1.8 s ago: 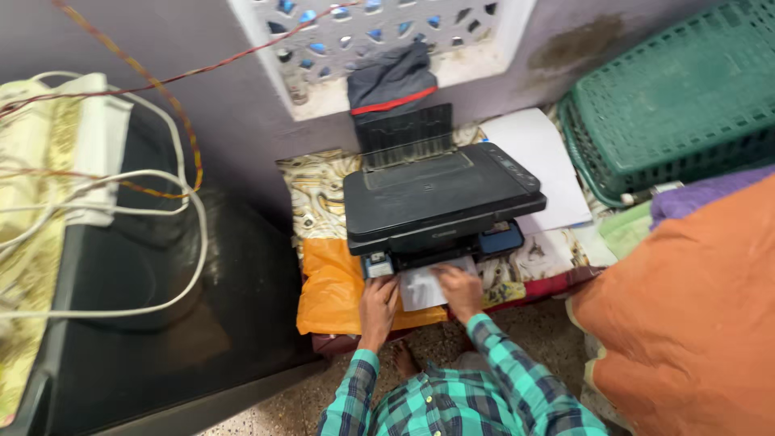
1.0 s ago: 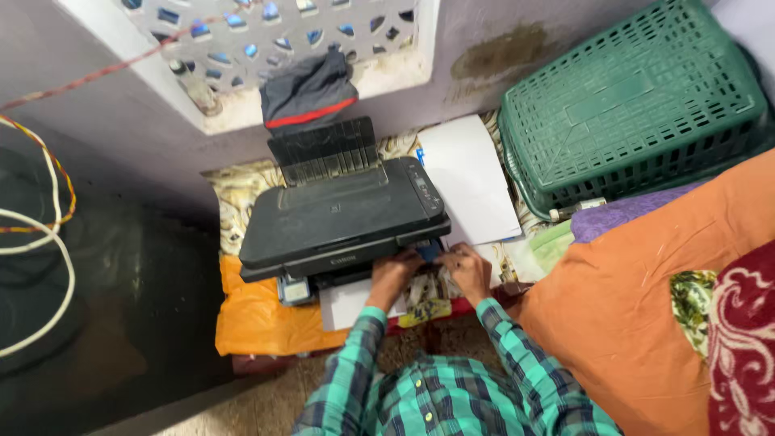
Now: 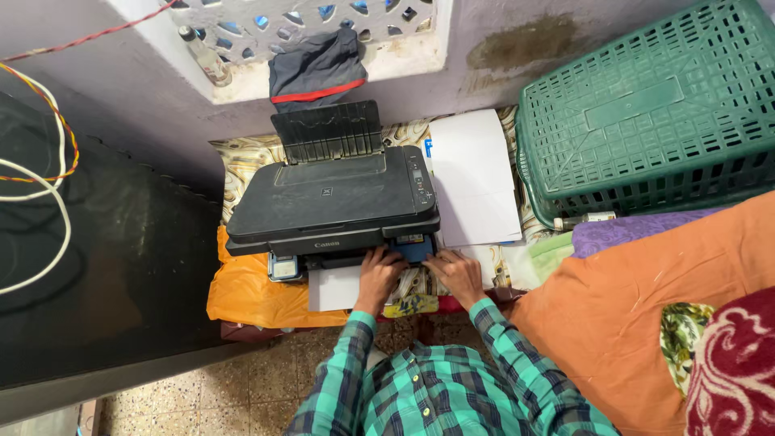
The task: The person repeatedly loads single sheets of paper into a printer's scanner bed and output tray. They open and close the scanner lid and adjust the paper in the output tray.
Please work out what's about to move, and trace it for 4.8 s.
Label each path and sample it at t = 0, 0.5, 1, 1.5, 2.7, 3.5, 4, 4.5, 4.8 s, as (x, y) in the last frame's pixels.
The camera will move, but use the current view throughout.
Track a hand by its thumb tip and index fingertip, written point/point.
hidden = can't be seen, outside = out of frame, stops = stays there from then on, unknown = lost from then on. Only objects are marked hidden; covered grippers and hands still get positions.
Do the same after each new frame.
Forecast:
left hand: (400, 271)/(405, 264) (393, 240)/(387, 236) (400, 266)/(399, 266) (338, 296)/(335, 289) (233, 245)/(190, 218) (227, 244)/(199, 213) stops
right hand: (427, 265)/(430, 260) (425, 236)/(441, 233) (430, 264)/(431, 257) (408, 273)/(409, 255) (311, 260)/(329, 214) (321, 246)/(326, 208) stops

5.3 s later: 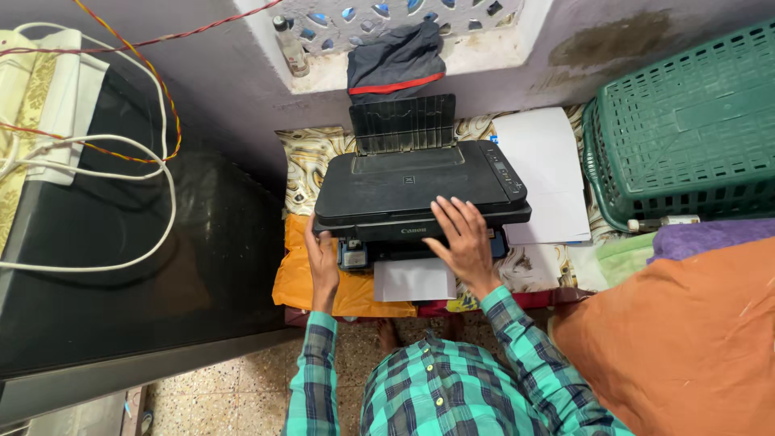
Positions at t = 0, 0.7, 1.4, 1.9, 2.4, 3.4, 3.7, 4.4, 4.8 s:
black printer scanner lid: (418, 185) (423, 186) (425, 185) (428, 188) (429, 203) (424, 205) (428, 215) stops
bunch of white paper sheets: (542, 174) (542, 174) (542, 174) (542, 174) (542, 174) (542, 174) (542, 174) (556, 175) (569, 167)
left hand: (326, 232)/(314, 215) (354, 270)/(345, 255) (346, 261)/(342, 254) (345, 217)/(345, 212) (329, 257)/(325, 252) (422, 259)/(415, 241) (434, 255)/(433, 242) (582, 250)/(585, 247) (581, 247)/(586, 244)
right hand: (423, 242)/(434, 205) (430, 236)/(431, 202) (428, 236)/(429, 203) (427, 236)/(428, 204) (428, 259)/(430, 231) (438, 269)/(438, 245) (471, 249)/(470, 240) (592, 195)/(611, 192) (597, 199)/(608, 189)

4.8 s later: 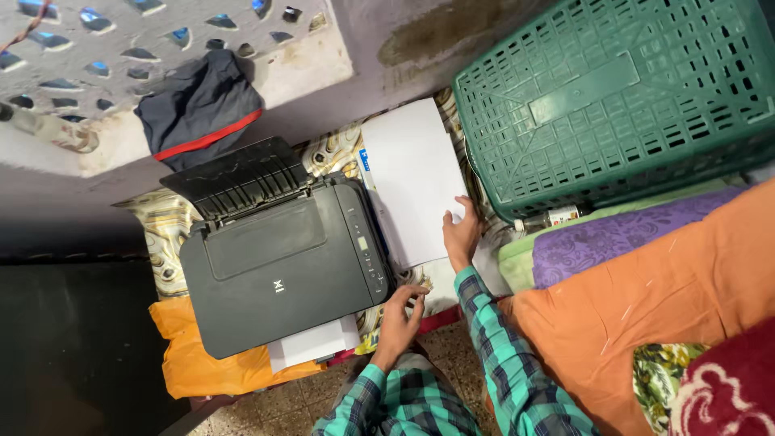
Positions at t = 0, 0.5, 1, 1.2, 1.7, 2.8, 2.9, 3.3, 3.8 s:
bunch of white paper sheets: (415, 182) (406, 175) (401, 182) (386, 173) (275, 225) (229, 273) (228, 276) (230, 279) (232, 290)
left hand: (421, 298)/(426, 291) (421, 293)/(426, 286) (408, 286)/(410, 274) (359, 263)/(329, 237) (250, 281)/(242, 261) (187, 320)/(160, 308) (188, 321)/(165, 308) (173, 330)/(171, 323) (175, 322)/(178, 325)
right hand: (447, 213)/(456, 200) (442, 199)/(457, 190) (451, 202)/(449, 194) (450, 225)/(456, 215) (344, 260)/(351, 240) (275, 287)/(283, 278) (274, 295)/(281, 287) (282, 296)/(287, 285) (293, 295)/(296, 282)

